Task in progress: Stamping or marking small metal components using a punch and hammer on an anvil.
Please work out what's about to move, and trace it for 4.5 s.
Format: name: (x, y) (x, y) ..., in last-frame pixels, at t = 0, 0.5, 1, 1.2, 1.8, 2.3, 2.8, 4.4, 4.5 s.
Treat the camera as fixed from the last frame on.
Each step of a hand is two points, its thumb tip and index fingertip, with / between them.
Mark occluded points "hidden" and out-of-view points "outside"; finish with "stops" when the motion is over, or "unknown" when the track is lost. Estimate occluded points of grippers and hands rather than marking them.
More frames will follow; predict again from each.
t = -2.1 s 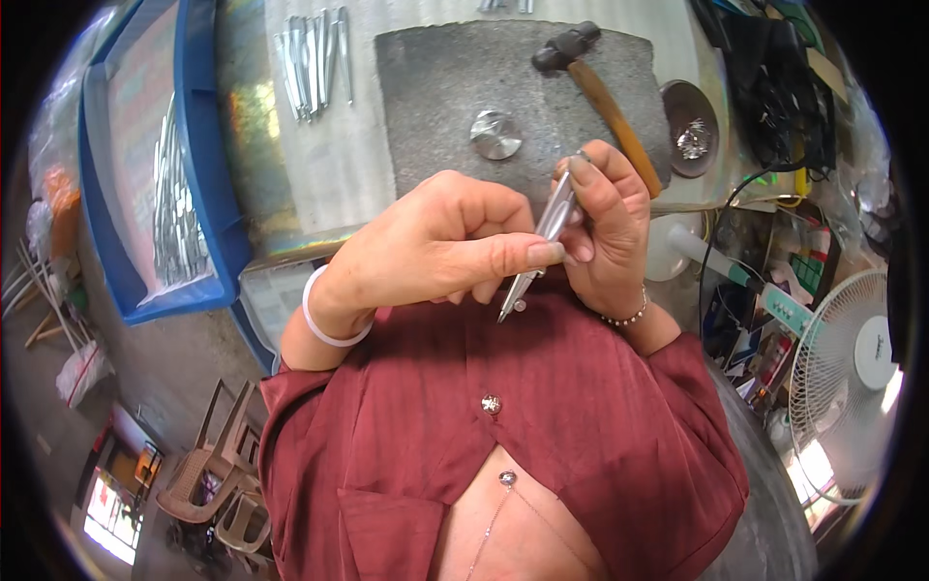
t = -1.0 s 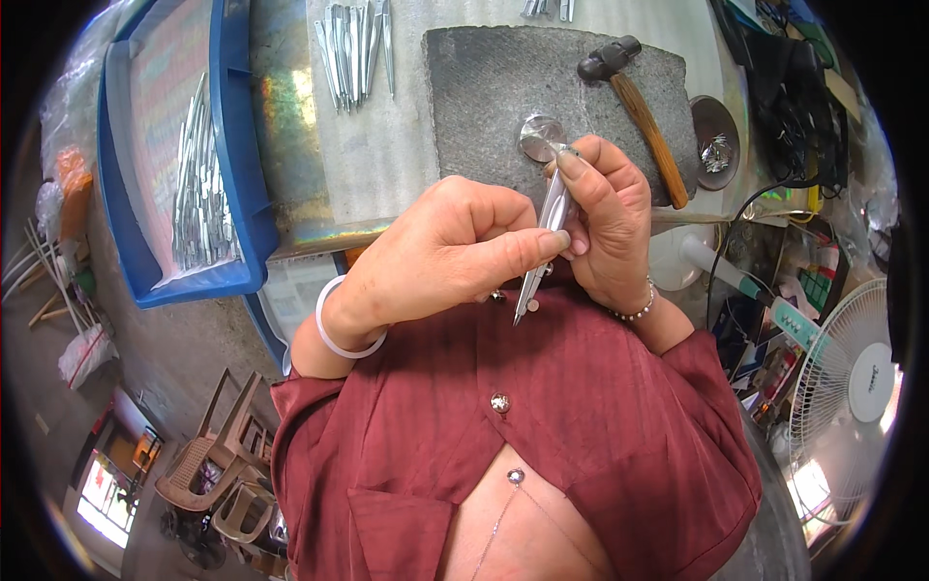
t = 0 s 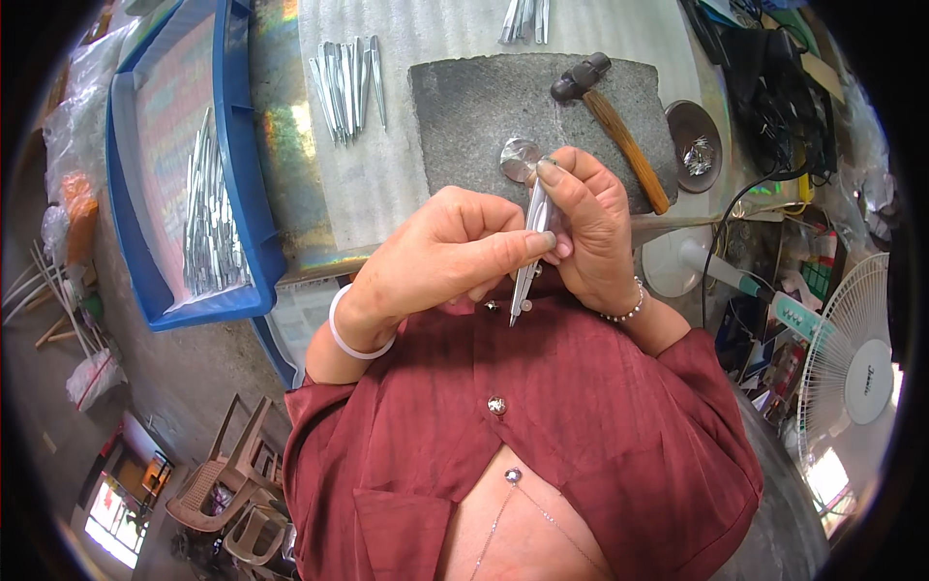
ball-peen hammer with wooden handle: (607, 116) (607, 116) (599, 115) (599, 118) (604, 121) (634, 104) (640, 124) (652, 253) (652, 258)
slim tapered silver metal piece: (528, 244) (410, 154) (439, 142) (458, 150) (464, 153) (467, 162) (464, 158) (524, 183) (524, 183)
slim silver metal tool with small knobs: (537, 247) (677, 50) (667, 31) stops
left hand: (545, 239)/(554, 264) (445, 187)/(430, 192) (484, 166)/(483, 140) (495, 172)/(499, 154) (491, 164)/(497, 157) (495, 171)/(499, 162) (496, 172)/(500, 163) (514, 189)/(525, 176) (514, 189)/(526, 176)
right hand: (551, 166)/(555, 194) (671, 5)/(672, 19) (627, 149)/(636, 106) (630, 176)/(631, 124) (621, 172)/(631, 123) (635, 159)/(635, 118) (631, 176)/(623, 133) (661, 290)/(671, 217) (659, 289)/(671, 216)

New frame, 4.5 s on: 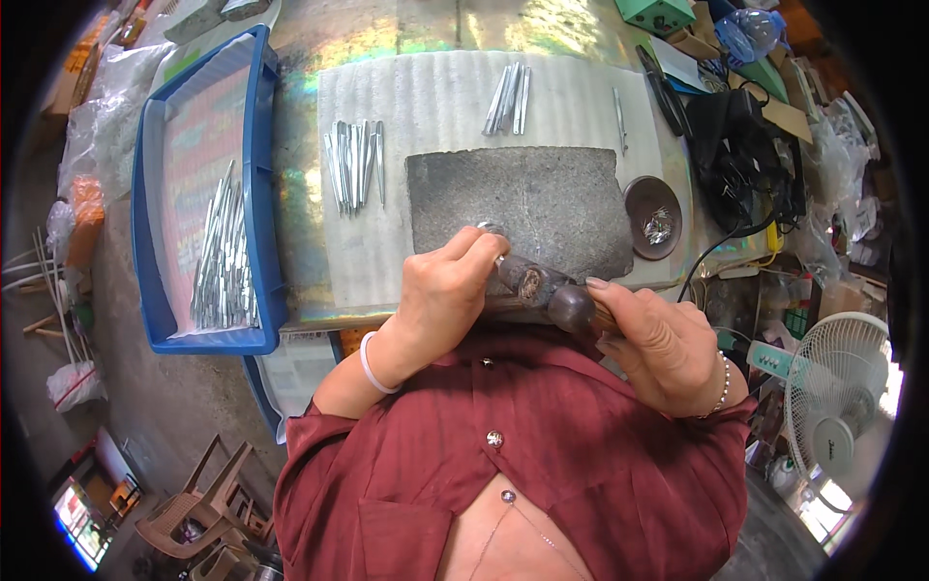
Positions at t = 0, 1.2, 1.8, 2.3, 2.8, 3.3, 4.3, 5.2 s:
ball-peen hammer with wooden handle: (578, 311) (572, 197) stops
slim tapered silver metal piece: (496, 257) (419, 199) (438, 244) (501, 260) (508, 273) (487, 308) (515, 301) (488, 250)
slim silver metal tool with small knobs: (620, 121) (620, 121) (637, 124) (534, 262) (529, 271) (497, 308) (530, 301) (621, 110)
left hand: (489, 262)/(498, 252) (443, 215)/(445, 186) (449, 262)/(459, 241) (496, 278)/(503, 252) (499, 291)/(503, 277) (499, 284)/(498, 289) (536, 262)/(520, 277) (441, 237)/(442, 237)
right hand: (604, 341)/(600, 279) (592, 219)/(593, 187) (635, 101)/(636, 96) (522, 271)/(522, 252) (512, 283)/(514, 259) (507, 257)/(515, 264) (539, 225)/(544, 244) (525, 259)/(510, 223)

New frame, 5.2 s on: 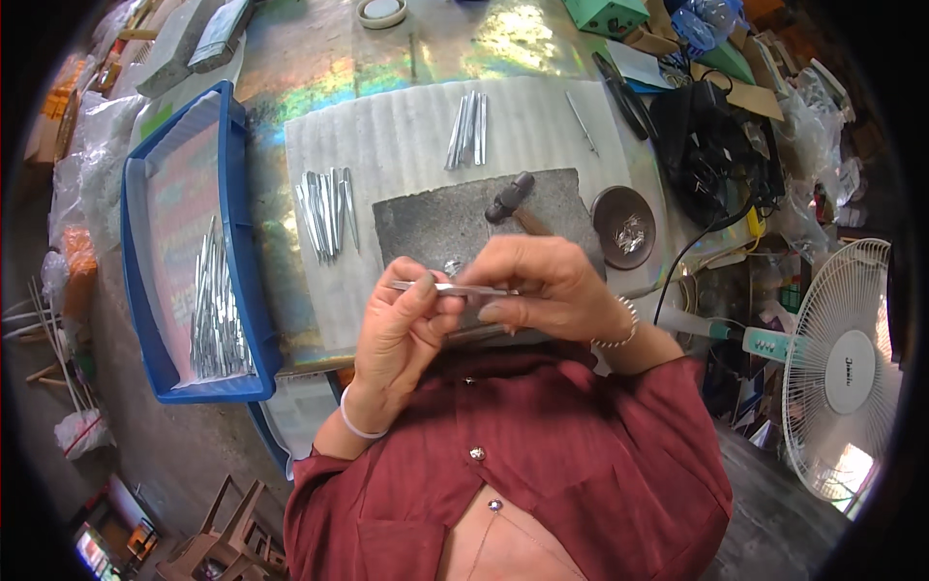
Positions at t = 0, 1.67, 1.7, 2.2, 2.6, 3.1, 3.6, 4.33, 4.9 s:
ball-peen hammer with wooden handle: (533, 224) (533, 224) (533, 224) (533, 224) (533, 224) (532, 223) (594, 253) (613, 221) (624, 209)
slim tapered silver metal piece: (456, 289) (429, 344) (429, 342) (421, 333) (308, 296) hidden hidden hidden hidden
slim tapered silver metal piece: hidden hidden hidden hidden hidden hidden hidden (356, 286) (401, 295)
left hand: (412, 280)/(413, 279) (434, 356)/(442, 340) (434, 354)/(443, 339) (416, 347)/(424, 332) (295, 280)/(309, 273) (362, 162)/(346, 152) (447, 126)/(429, 132) (356, 295)/(352, 277) (416, 301)/(423, 289)
right hand: (491, 294)/(473, 261) (416, 314)/(420, 317) (415, 312)/(420, 316) (415, 302)/(416, 307) (458, 312)/(443, 266) (546, 254)/(551, 217) (593, 264)/(595, 245) (617, 239)/(625, 238) (627, 232)/(629, 225)

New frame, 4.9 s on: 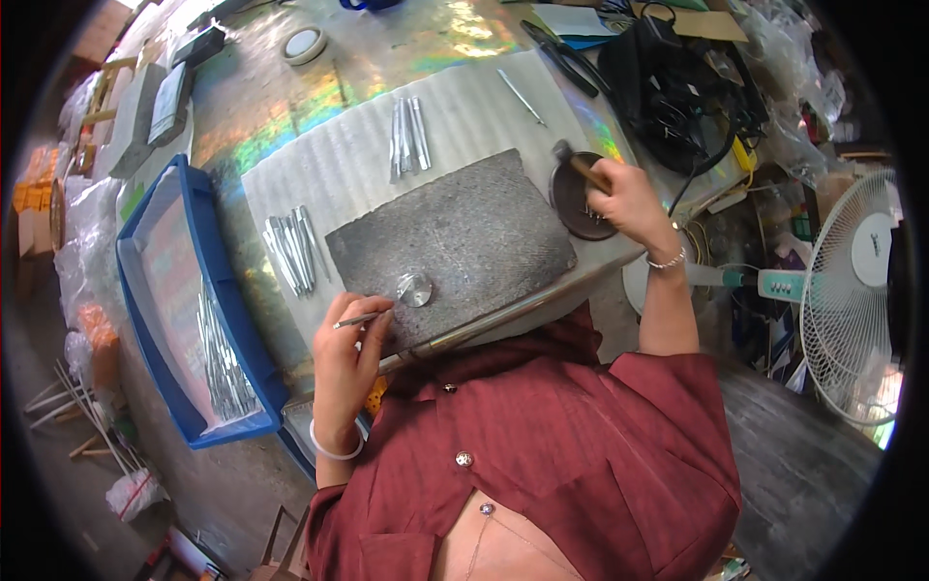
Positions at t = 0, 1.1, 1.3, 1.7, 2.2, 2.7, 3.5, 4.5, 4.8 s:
ball-peen hammer with wooden handle: (588, 173) (455, 277) (457, 273) (453, 315) (491, 228) (480, 239) (474, 243) (480, 315) (477, 331)
slim tapered silver metal piece: (366, 317) (382, 303) (384, 302) (386, 302) (346, 300) (367, 306) (392, 319) (433, 303) (427, 302)
left hand: (382, 319)/(385, 306) (372, 306)/(400, 303) (374, 305)/(402, 300) (378, 301)/(402, 298) (375, 301)/(382, 295) (403, 299)/(405, 291) (413, 300)/(411, 293) (416, 303)/(423, 295) (420, 302)/(423, 296)
right hand: (595, 197)/(597, 188) (425, 325)/(430, 316) (423, 319)/(430, 315) (420, 320)/(422, 298) (476, 253)/(464, 236) (463, 270)/(457, 252) (454, 281)/(455, 257) (522, 353)/(476, 302) (528, 353)/(474, 309)

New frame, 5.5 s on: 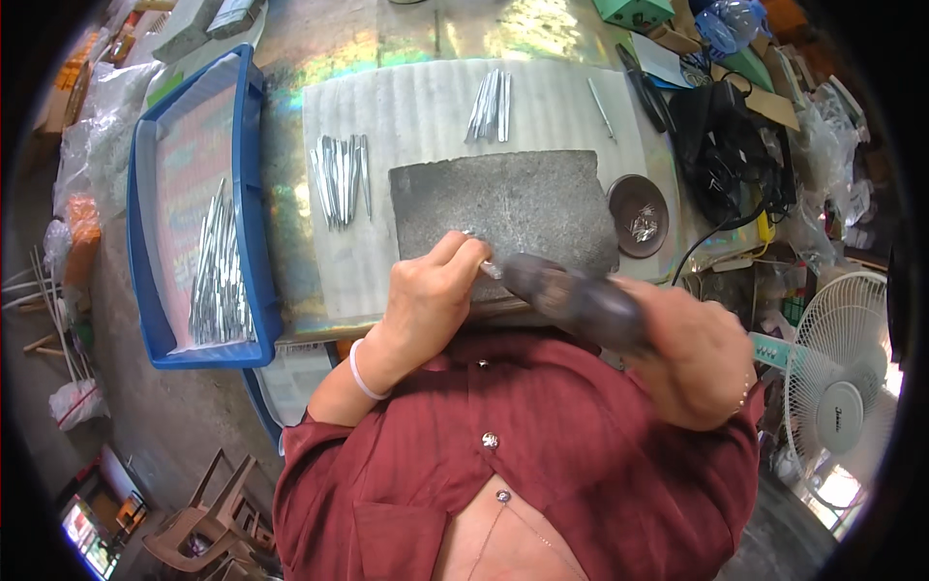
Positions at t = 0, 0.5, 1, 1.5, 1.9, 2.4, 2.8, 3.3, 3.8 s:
ball-peen hammer with wooden handle: (598, 317) (619, 229) (544, 216) stops
slim silver metal tool with small knobs: (601, 109) (601, 109) (601, 109) (572, 180) (521, 290) (485, 284) (485, 282) (488, 294) (491, 315)
slim tapered silver metal piece: (488, 267) (392, 243) (372, 226) (416, 280) (455, 269) (474, 287) (475, 286) (480, 297) (482, 316)
left hand: (470, 265)/(482, 261) (460, 265)/(467, 267) (425, 249)/(412, 204) (419, 287)/(426, 264) (453, 288)/(462, 269) (468, 304)/(472, 294) (474, 302)/(474, 295) (483, 317)/(479, 313) (484, 332)/(479, 334)
right hand: (621, 335)/(622, 282) (623, 275)/(623, 213) (584, 190)/(585, 162) (611, 92)/(615, 84) (521, 278)/(510, 266) (487, 287)/(483, 270) (487, 292)/(483, 275) (488, 304)/(493, 288) (492, 320)/(496, 312)

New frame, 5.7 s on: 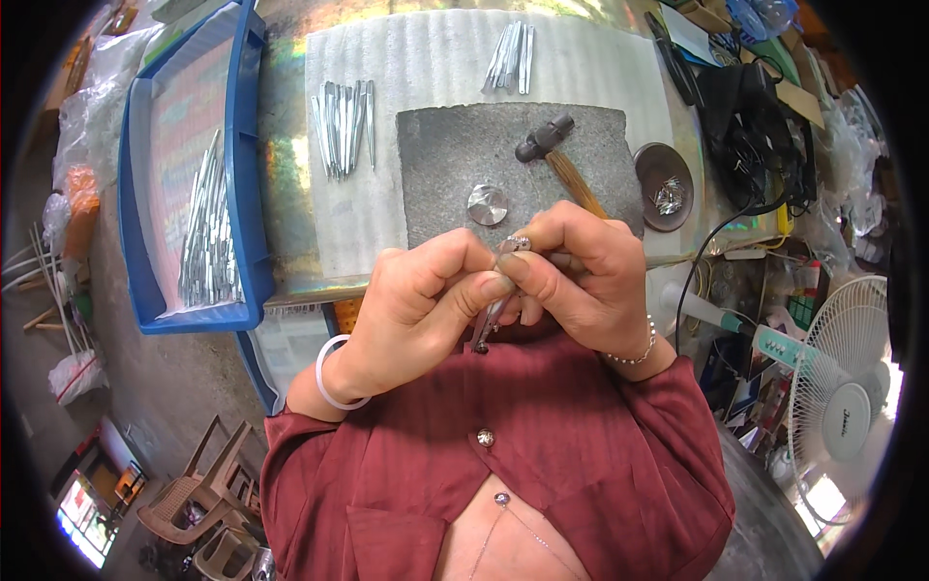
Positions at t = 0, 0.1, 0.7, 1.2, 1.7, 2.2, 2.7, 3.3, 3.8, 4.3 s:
slim silver metal tool with small knobs: (502, 295) (500, 295) (497, 295) (488, 288) (490, 275) (520, 281) (534, 254) (627, 75) (623, 68) (623, 68)
slim tapered silver metal piece: (492, 295) (491, 295) (489, 293) (482, 285) (488, 271) (517, 277) (525, 253) (428, 210) (426, 193) (431, 195)
left hand: (501, 276)/(491, 292) (502, 273)/(490, 289) (502, 271)/(496, 283) (497, 267)/(478, 278) (505, 254)/(500, 255) (533, 256)/(524, 260) (541, 237)/(529, 240) (445, 221)/(437, 207) (466, 209)/(468, 202) (467, 209)/(471, 201)
right hand: (517, 262)/(522, 258) (511, 262)/(519, 259) (516, 257)/(525, 254) (502, 231)/(518, 245) (497, 188)/(506, 209) (536, 192)/(541, 214) (546, 171)/(545, 191) (615, 38)/(622, 34) (589, 230)/(596, 175) (589, 229)/(591, 184)

